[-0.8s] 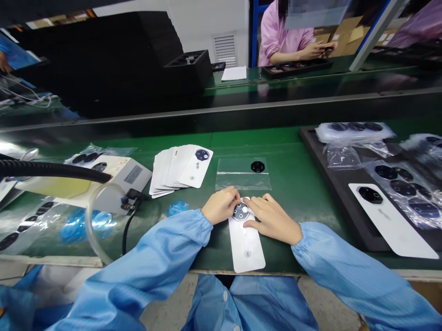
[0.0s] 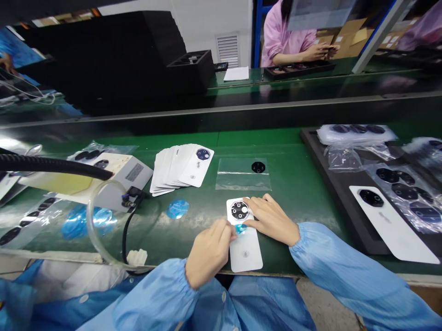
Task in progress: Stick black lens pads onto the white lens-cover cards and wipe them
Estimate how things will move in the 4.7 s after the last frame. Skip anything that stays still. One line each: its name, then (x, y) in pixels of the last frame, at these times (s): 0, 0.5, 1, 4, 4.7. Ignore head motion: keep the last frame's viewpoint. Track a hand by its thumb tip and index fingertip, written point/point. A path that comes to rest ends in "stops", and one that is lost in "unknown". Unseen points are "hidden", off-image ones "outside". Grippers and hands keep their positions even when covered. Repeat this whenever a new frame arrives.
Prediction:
white lens-cover card: (244, 235) (241, 235) (238, 234) hidden (248, 208)
small white wiping cloth: (248, 202) (248, 202) (249, 202) (268, 196) (257, 191)
blue protective film: (240, 229) (178, 208) stops
left hand: (228, 230)/(230, 236) (171, 208)/(172, 207) (215, 213)/(217, 202) unknown
right hand: (243, 221)/(243, 200) (243, 223)/(240, 204) (242, 222)/(243, 200) (267, 185)/(264, 185) (254, 191)/(248, 191)

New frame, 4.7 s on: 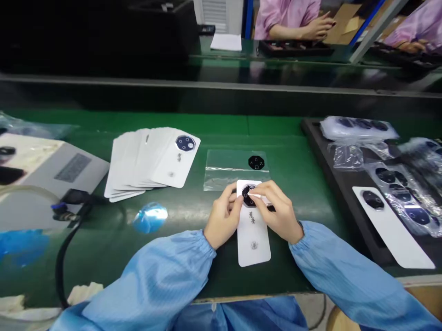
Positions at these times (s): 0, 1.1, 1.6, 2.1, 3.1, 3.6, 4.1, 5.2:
white lens-cover card: (253, 223) (250, 224) (249, 221) (249, 218) (248, 218) (248, 220) (248, 221) (250, 213)
small white wiping cloth: (261, 198) (260, 200) (262, 196) (262, 203) (259, 202) (259, 202) (256, 203) (270, 192)
left hand: (246, 196)/(245, 186) (245, 198)/(246, 185) (245, 195)/(245, 183) (243, 192)/(242, 181) (243, 193)/(241, 181) (243, 193)/(240, 181) (243, 193)/(240, 183) (237, 190)/(237, 180)
right hand: (256, 197)/(250, 197) (252, 198)/(249, 197) (257, 194)/(254, 196) (256, 202)/(251, 200) (255, 202)/(249, 201) (256, 202)/(250, 203) (255, 204)/(248, 205) (270, 188)/(269, 187)

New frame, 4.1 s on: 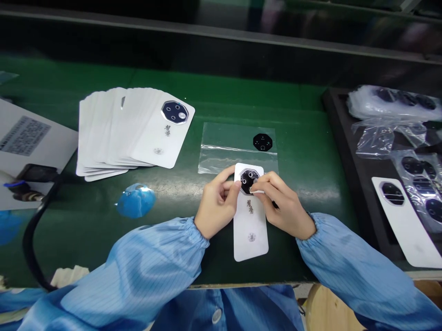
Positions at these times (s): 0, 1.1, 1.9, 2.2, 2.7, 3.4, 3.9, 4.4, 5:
white lens-cover card: (250, 212) (254, 209) (258, 225) (259, 225) (260, 226) (260, 227) (259, 223) (256, 218) (255, 220)
small white wiping cloth: (261, 192) (280, 183) (284, 190) (285, 191) (284, 192) (285, 193) (285, 193) (297, 171) (300, 164)
left hand: (247, 181)/(243, 167) (240, 177)/(240, 165) (238, 181)/(239, 165) (238, 181)/(239, 166) (238, 182)/(241, 166) (238, 181)/(241, 167) (239, 183)/(241, 168) (239, 194)/(247, 168) (267, 151)/(255, 134)
right hand: (259, 193)/(251, 195) (280, 177)/(280, 176) (287, 183)/(287, 184) (286, 182)/(287, 184) (287, 182)/(286, 184) (288, 183)/(288, 186) (287, 183)/(286, 184) (297, 163)/(297, 162) (297, 155)/(299, 154)

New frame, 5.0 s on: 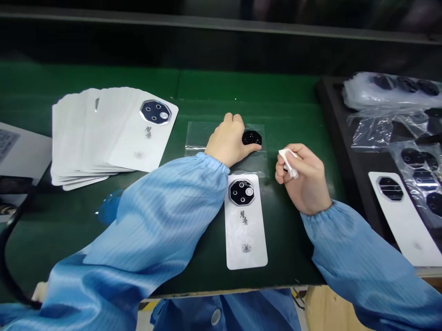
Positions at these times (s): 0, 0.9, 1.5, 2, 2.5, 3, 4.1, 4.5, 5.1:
black octagonal lens pad: (252, 140) (258, 138) (259, 139) (260, 140) (250, 140) (234, 146) (245, 191) stops
left hand: (257, 149)/(244, 132) (256, 149)/(252, 131) (259, 146)/(260, 135) (271, 130)/(257, 132) (244, 120)/(256, 132) (226, 130)/(239, 128) (245, 203)/(250, 178) stops
right hand: (285, 152)/(287, 152) (282, 154)/(284, 154) (283, 156)/(285, 154) (289, 152)/(285, 144) (286, 152)/(279, 144) (284, 154)/(278, 145) (264, 236)/(246, 229) stops

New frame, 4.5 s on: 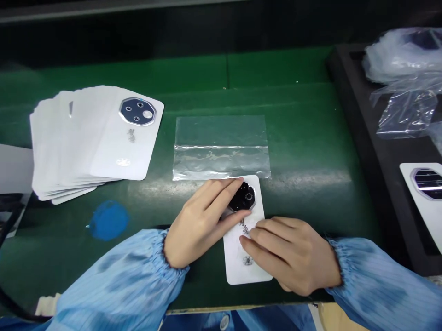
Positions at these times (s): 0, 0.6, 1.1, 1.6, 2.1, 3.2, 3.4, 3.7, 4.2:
small white wiping cloth: hidden hidden (253, 219) (266, 210) (279, 201) (278, 200) (278, 200) (278, 201) (281, 197)
right hand: (265, 254)/(245, 242) (264, 252)/(245, 242) (267, 237)/(249, 225) (264, 222)/(246, 210) (278, 202)/(263, 193) (276, 202)/(262, 192) (276, 201)/(261, 192) (276, 202)/(260, 193) (281, 200)/(264, 188)

